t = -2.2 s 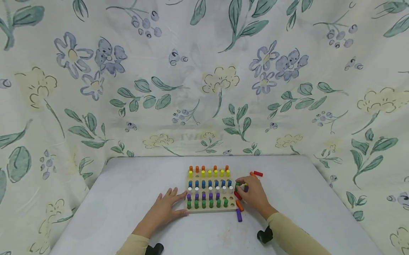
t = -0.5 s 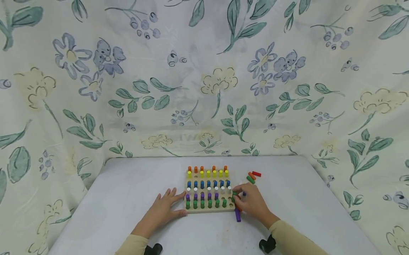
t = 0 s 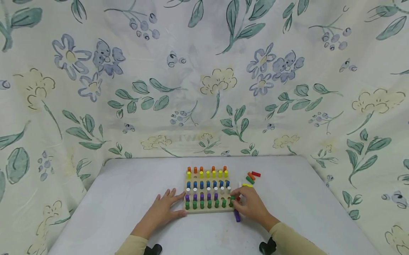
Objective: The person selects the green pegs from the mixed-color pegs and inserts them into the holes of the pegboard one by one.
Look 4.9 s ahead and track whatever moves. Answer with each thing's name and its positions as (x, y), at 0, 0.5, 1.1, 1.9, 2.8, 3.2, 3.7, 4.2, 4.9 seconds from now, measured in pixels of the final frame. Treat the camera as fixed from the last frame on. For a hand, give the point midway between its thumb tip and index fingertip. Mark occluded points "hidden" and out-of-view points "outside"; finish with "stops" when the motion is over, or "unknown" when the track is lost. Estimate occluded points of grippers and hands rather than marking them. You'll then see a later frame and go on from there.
right hand: (221, 196) (220, 198) (219, 199) (219, 199) (225, 191) (230, 187) (234, 184) (237, 183) (240, 181)

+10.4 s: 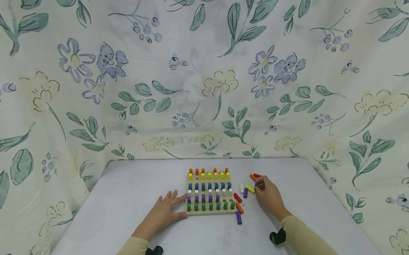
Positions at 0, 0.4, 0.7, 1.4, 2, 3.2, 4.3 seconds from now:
green cylindrical peg: (258, 184) (255, 184) (253, 185) (248, 188) (243, 191) (233, 196) (231, 198)
right hand: (245, 184) (242, 184) (240, 186) (236, 188) (231, 192) (222, 194) (224, 196)

